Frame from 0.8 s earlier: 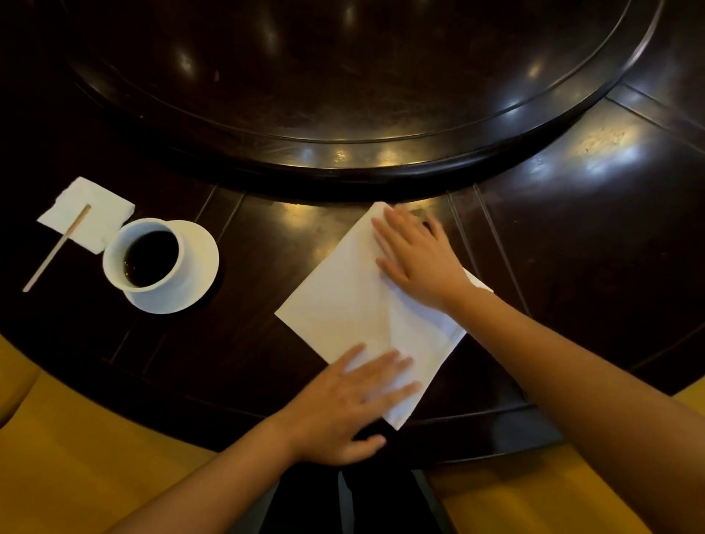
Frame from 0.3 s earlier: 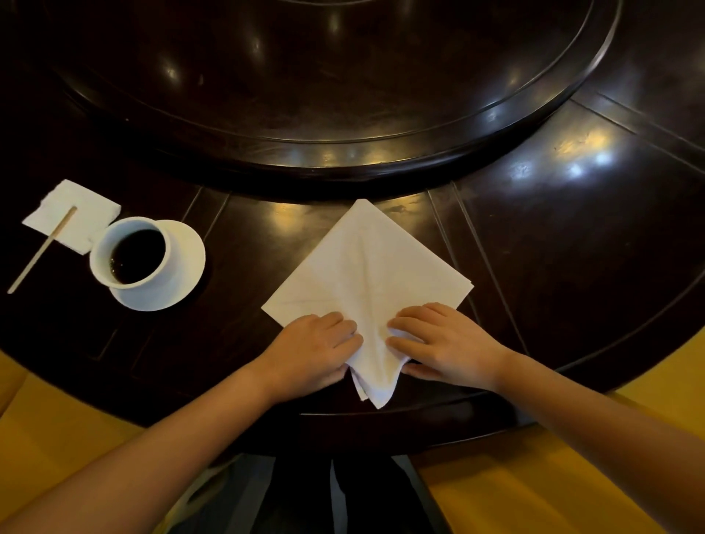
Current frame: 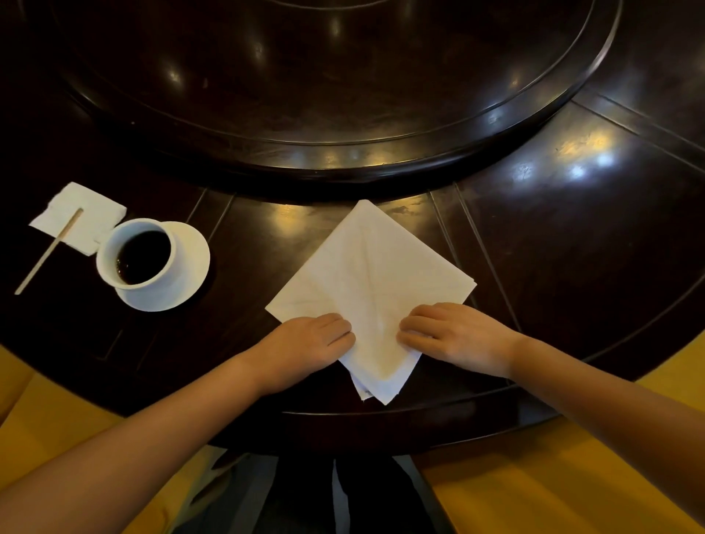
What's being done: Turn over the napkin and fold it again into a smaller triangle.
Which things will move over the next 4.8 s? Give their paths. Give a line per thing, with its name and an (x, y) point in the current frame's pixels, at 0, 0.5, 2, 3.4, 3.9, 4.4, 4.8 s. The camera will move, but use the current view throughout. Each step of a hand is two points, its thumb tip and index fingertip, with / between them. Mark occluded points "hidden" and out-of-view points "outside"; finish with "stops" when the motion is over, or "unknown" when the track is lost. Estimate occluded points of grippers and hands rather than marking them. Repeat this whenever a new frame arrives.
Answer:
left hand: (331, 346)/(347, 340) (324, 360)/(331, 352) (383, 283)/(387, 241) (327, 346)/(318, 300) (348, 402)/(349, 351) (365, 297)/(356, 250) (324, 241)/(330, 235)
right hand: (424, 349)/(406, 338) (418, 351)/(413, 345) (420, 289)/(423, 285) (357, 301)/(346, 261) (362, 309)/(331, 280) (432, 260)/(444, 219) (426, 251)/(442, 230)

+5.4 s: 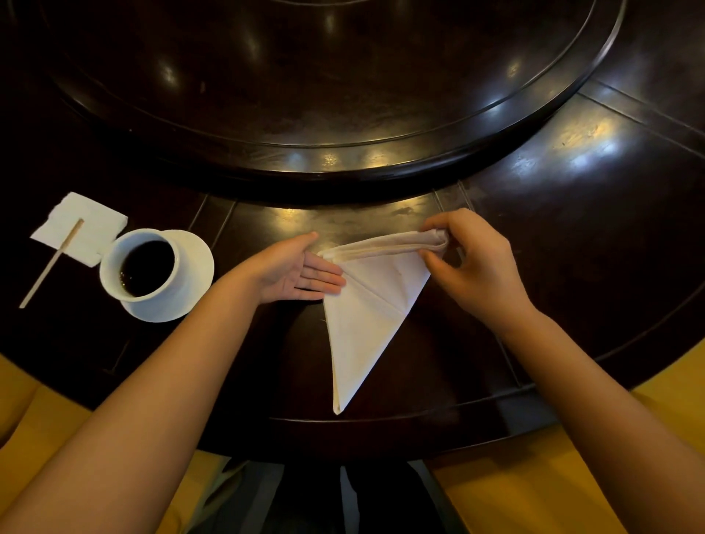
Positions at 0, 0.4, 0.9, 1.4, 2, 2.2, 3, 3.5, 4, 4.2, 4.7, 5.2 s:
white cloth napkin: (370, 295) (358, 321) (352, 333) (348, 330) (339, 328) (351, 332) (326, 348) (297, 355) (237, 351) stops
left hand: (318, 236)/(343, 274) (329, 257)/(330, 270) (324, 266)/(321, 271) (325, 268)/(321, 274) (351, 303)/(345, 262) (368, 319)/(350, 275) (361, 388)/(343, 346) (371, 393)/(356, 338) (375, 398)/(354, 351) (350, 384)/(328, 341) (300, 360)/(283, 324) (284, 352)/(269, 314)
right hand: (425, 249)/(424, 229) (347, 367)/(340, 350) (348, 396)/(341, 387) (339, 393)/(338, 340) (365, 371)/(381, 321) (380, 369)/(387, 323) (357, 349)/(349, 303) (366, 345)/(351, 305) (369, 338)/(344, 310) (338, 329)/(313, 303) (293, 311)/(267, 288) (286, 310)/(261, 282)

